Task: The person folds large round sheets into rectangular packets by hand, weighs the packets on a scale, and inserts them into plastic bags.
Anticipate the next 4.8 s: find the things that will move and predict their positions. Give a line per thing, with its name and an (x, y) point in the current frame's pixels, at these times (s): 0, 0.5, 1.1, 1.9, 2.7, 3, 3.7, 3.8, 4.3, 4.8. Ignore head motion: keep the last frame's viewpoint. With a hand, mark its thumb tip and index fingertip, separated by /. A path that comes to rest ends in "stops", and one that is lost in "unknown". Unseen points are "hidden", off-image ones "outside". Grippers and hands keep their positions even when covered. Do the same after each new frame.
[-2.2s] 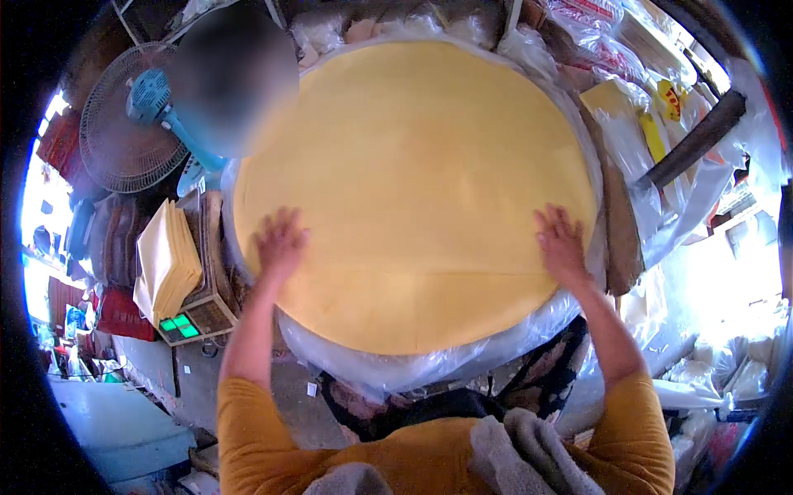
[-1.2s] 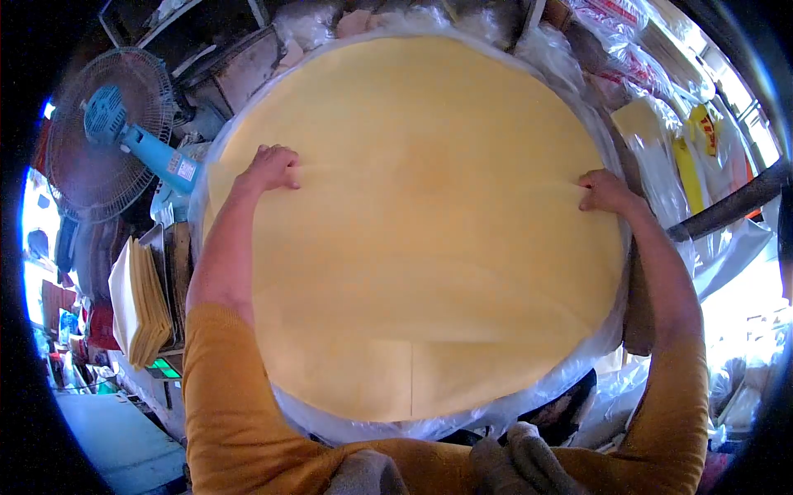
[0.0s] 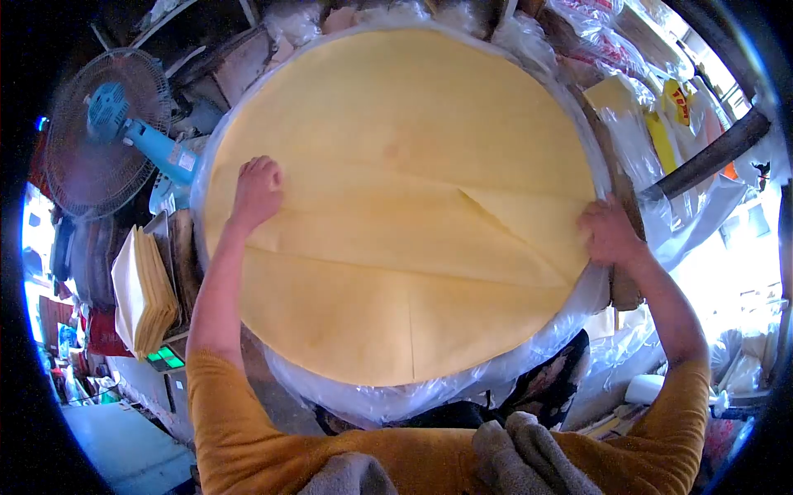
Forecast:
thin yellow half-round sheet: (421, 223) (410, 224) (415, 253) (412, 228) (416, 231) (413, 213) (425, 272) (423, 277) (418, 280) (429, 330)
left hand: (278, 188)/(282, 172) (359, 194)/(338, 164) (365, 287)/(377, 255) (368, 318)/(368, 312) (418, 324)/(415, 300) (357, 180)/(350, 177) (376, 283)/(372, 253) (395, 313)/(382, 280) (418, 355)/(407, 313) (384, 384)/(393, 361)
right hand: (591, 235)/(580, 220) (512, 208)/(500, 184) (497, 291)/(499, 266) (469, 299)/(476, 293) (443, 277)/(449, 245) (460, 167)/(467, 164) (481, 231)/(485, 215) (473, 266)/(484, 242) (452, 293)/(448, 267) (496, 347)/(469, 332)

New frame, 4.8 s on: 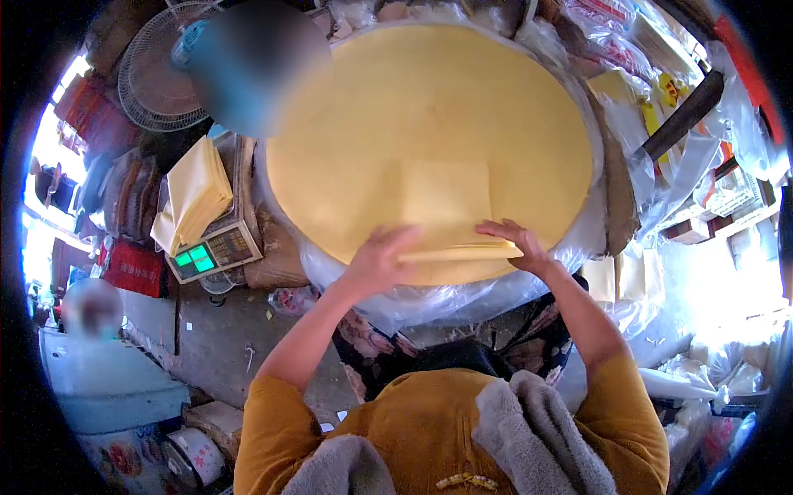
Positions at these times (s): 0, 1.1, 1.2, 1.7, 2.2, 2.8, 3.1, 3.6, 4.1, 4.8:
thin yellow half-round sheet: (449, 220) (448, 214) (457, 223) (355, 205) (278, 199) (192, 173) stops
left hand: (408, 257)/(418, 236) (437, 208)/(426, 179) (421, 214)/(405, 184) (325, 239)/(271, 229) (245, 223)/(246, 204) (176, 197)/(171, 192) (197, 215)/(176, 198) (330, 272)/(320, 249) (342, 281)/(341, 266) (395, 300)/(403, 286)
right hand: (503, 252)/(481, 230) (453, 189)/(453, 164) (460, 206)/(465, 178) (367, 191)/(379, 168) (250, 172)/(230, 165) (466, 244)/(456, 213) (466, 262)/(457, 237) (466, 279)/(461, 255) (471, 279)/(465, 264) (443, 281)/(445, 273)

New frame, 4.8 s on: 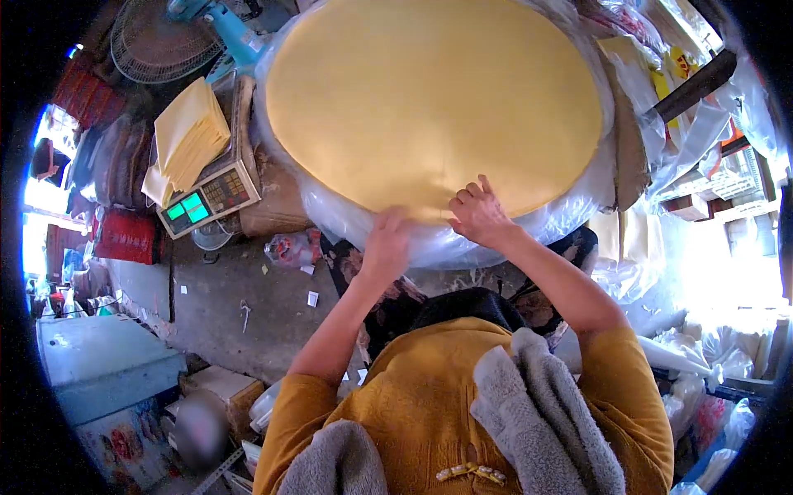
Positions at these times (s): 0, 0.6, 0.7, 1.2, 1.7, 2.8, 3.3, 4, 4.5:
thin yellow half-round sheet: (508, 111) (508, 109) (506, 106) (508, 104) (469, 82) (521, 87) (523, 54) (544, 52) (542, 38)
left hand: (405, 238)/(413, 223) (412, 231)/(417, 219) (418, 232)/(424, 221) (427, 227)/(432, 220) (459, 215)/(456, 214) (505, 193)/(508, 167) (504, 175)/(505, 153) unknown
right hand: (455, 220)/(457, 211) (459, 212)/(462, 211) (458, 213)/(459, 211) (460, 211)/(466, 212) (460, 208)/(464, 203) (518, 173)/(514, 158) (546, 28)/(549, 30) (614, 31)/(615, 33) (576, 4)/(577, 7)

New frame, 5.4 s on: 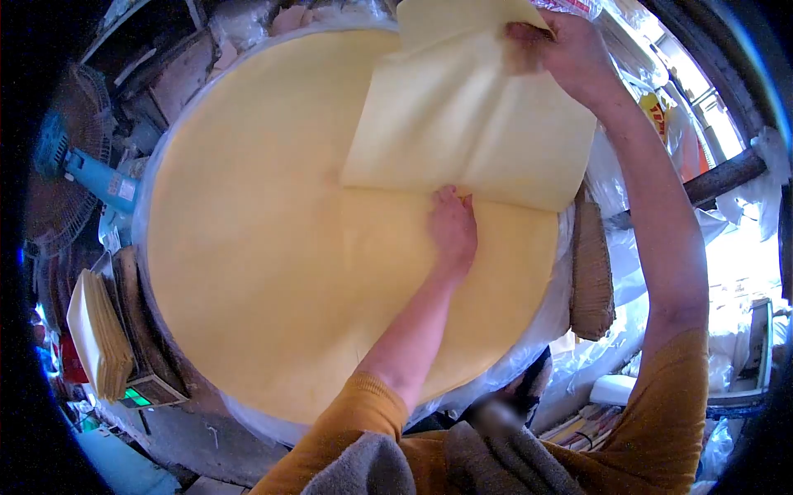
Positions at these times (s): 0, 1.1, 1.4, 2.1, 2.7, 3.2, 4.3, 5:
thin yellow half-round sheet: (471, 118) (460, 87) (475, 50) outside (751, 349) hidden (642, 396) (347, 290)
left hand: (469, 197)/(454, 193) (466, 204)/(462, 195) (434, 176)/(425, 154) (412, 143)/(401, 117) (458, 47)/(435, 37) (536, 465)/(608, 353) (251, 286)/(239, 267) (203, 325)/(201, 312)
right hand: (512, 32)/(515, 35) outside outside outside (671, 155)/(666, 143) unknown

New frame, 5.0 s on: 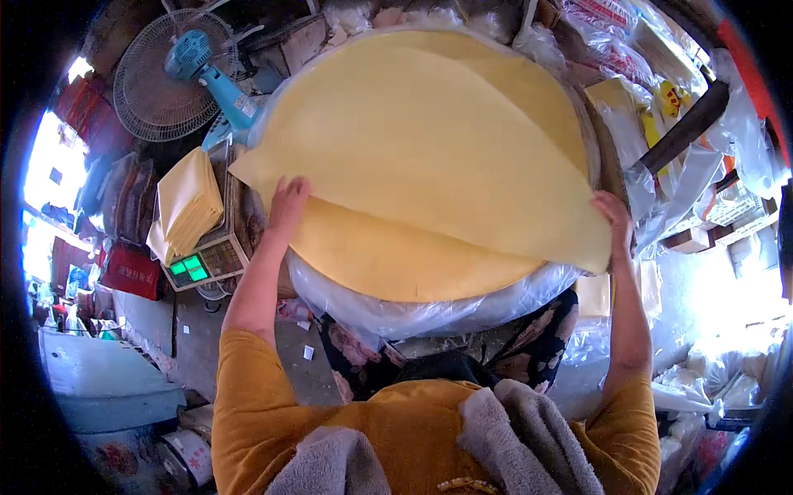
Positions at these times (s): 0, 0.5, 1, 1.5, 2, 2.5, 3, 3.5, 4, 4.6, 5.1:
thin yellow half-round sheet: (428, 161) (434, 157) (438, 135) (428, 136) (436, 139) (419, 164) (417, 176) (420, 180) (402, 185) (415, 162) (421, 178)
left hand: (302, 194)/(304, 184) (293, 190)/(299, 182) (324, 143)/(320, 136) (383, 180)/(375, 154) (424, 214)/(427, 184) (425, 215)/(426, 187) (407, 158)/(402, 133) (433, 215)/(434, 190) (364, 214)/(379, 194) (374, 229)/(372, 219) (388, 259)/(379, 240)
right hand: (601, 207)/(595, 197) (575, 274)/(568, 266) (590, 240)/(591, 244) (510, 217)/(509, 195) (497, 128)/(500, 117) (482, 161)/(471, 144) (480, 189)/(465, 168) (515, 171)/(511, 155) (476, 210)/(463, 189) (465, 222)/(466, 221) (466, 242)/(474, 243)

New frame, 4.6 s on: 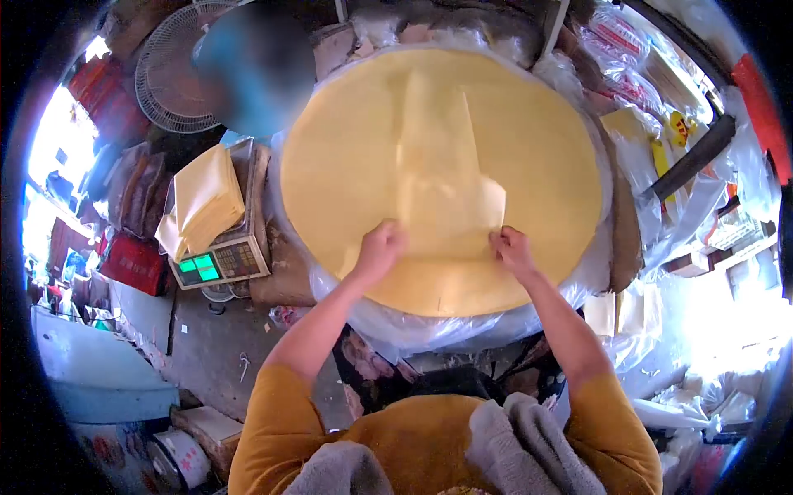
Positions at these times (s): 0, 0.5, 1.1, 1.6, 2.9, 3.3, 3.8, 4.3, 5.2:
thin yellow half-round sheet: (444, 179) (450, 196) (448, 195) (449, 190) (449, 221) (447, 258) (442, 246) (447, 239) (447, 263)
left hand: (401, 243)/(399, 232) (414, 272)/(405, 254) (437, 218)/(431, 194) (412, 157)/(407, 156) (424, 290)/(426, 253) (400, 307)/(414, 283) (413, 285)/(391, 238) (405, 258)/(394, 230) (423, 242)/(404, 212)
right hand: (487, 241)/(487, 240) (488, 260)/(495, 262) (473, 257)/(478, 231) (476, 156)/(480, 155) (468, 235)/(462, 214) (504, 283)/(475, 271) (486, 253)/(491, 258) (485, 252)/(493, 248) (460, 244)/(459, 224)

